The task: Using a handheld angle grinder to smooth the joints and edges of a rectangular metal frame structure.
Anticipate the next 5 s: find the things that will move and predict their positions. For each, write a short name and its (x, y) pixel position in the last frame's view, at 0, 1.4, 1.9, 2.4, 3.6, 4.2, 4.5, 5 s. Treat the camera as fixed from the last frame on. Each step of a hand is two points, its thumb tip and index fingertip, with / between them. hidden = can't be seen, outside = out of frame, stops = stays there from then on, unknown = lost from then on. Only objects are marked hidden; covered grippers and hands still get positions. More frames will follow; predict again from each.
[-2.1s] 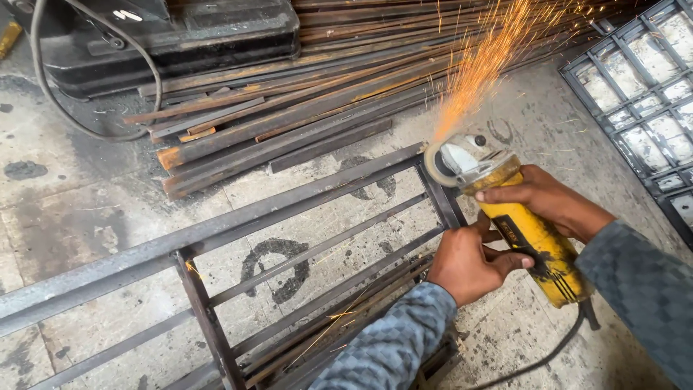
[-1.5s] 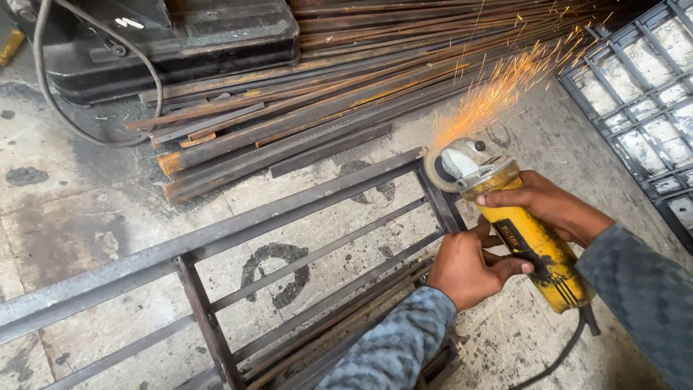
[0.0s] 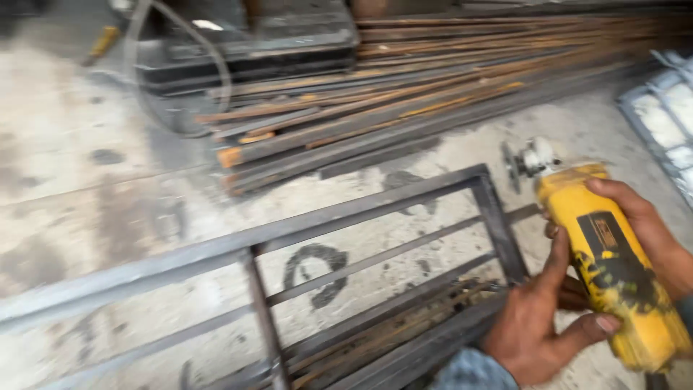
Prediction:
yellow corded angle grinder: (596, 247) (389, 305) (388, 308) (391, 307) hidden outside outside outside
right hand: (591, 184)/(550, 201) (384, 349)/(360, 263) (384, 350)/(351, 276) (384, 344)/(362, 286) unknown

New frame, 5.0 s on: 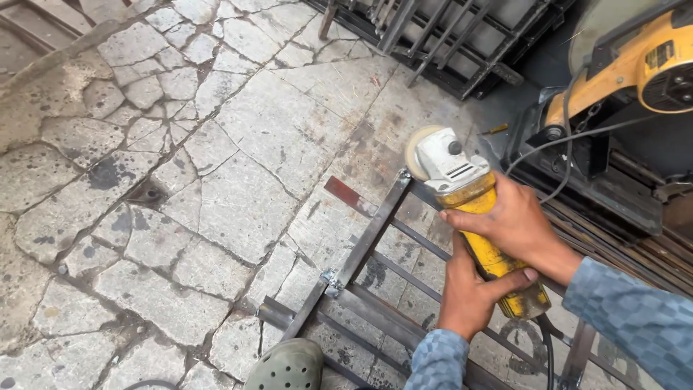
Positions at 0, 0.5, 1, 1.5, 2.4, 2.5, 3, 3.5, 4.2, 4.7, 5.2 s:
left hand: (532, 274)/(481, 220) (532, 270)/(481, 229) (525, 267)/(477, 225) (519, 264)/(474, 223) (520, 264)/(475, 231) (519, 264)/(473, 230) (514, 261)/(472, 227) (514, 258)/(473, 227) (518, 259)/(474, 229) (519, 260)/(473, 230) (527, 267)/(474, 236)
right hand: (446, 219)/(464, 185) (447, 219)/(457, 191) (442, 211)/(457, 182) (437, 215)/(451, 187) (440, 212)/(447, 190) (439, 212)/(446, 190) (438, 209)/(448, 188) (438, 208)/(446, 190) (443, 207)/(451, 189) (444, 207)/(451, 193) (451, 213)/(454, 194)

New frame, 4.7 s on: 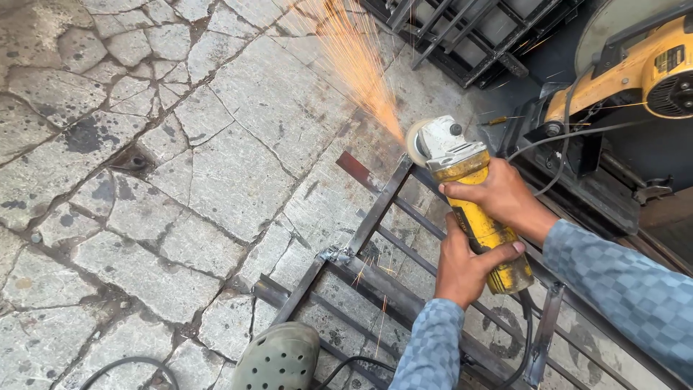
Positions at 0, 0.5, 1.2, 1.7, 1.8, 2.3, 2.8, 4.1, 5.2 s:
yellow corded angle grinder: (473, 202) (473, 206) (421, 278) (416, 286) (414, 287) (404, 275) (406, 269) (407, 266) (376, 248)
left hand: (519, 245)/(473, 216) (527, 252)/(474, 221) (488, 325)/(431, 261) (481, 337)/(429, 265) (480, 336)/(429, 264) (466, 312)/(417, 258) (466, 313)/(419, 260) (468, 309)/(417, 253) (445, 288)/(413, 244)
right hand: (446, 191)/(452, 179) (453, 197)/(455, 179) (390, 300)/(390, 246) (380, 299)/(385, 258) (375, 300)/(382, 255) (367, 289)/(370, 251) (371, 287)/(373, 249) (373, 282)/(380, 248) (346, 278)/(355, 231)

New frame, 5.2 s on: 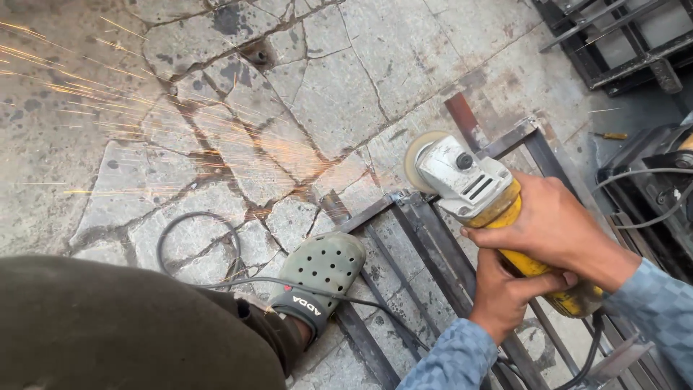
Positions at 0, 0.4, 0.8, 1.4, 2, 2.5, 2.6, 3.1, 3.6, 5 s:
yellow corded angle grinder: (505, 220) (509, 223) (509, 223) (505, 224) (505, 221) (506, 224) (506, 224) (518, 226) (513, 225) (521, 229)
left hand: (572, 281)/(544, 231) (576, 286)/(550, 238) (577, 284)/(551, 234) (572, 283)/(549, 235) (573, 282)/(548, 232) (574, 284)/(551, 230) (573, 283)/(551, 235) (579, 291)/(559, 243) (575, 290)/(557, 242) (578, 298)/(561, 246)
right hand: (466, 235)/(485, 198) (473, 236)/(490, 202) (472, 235)/(483, 202) (468, 235)/(480, 200) (469, 234)/(480, 200) (470, 235)/(482, 199) (468, 237)/(479, 197) (479, 235)/(494, 203) (474, 237)/(492, 202) (483, 243)/(500, 211)

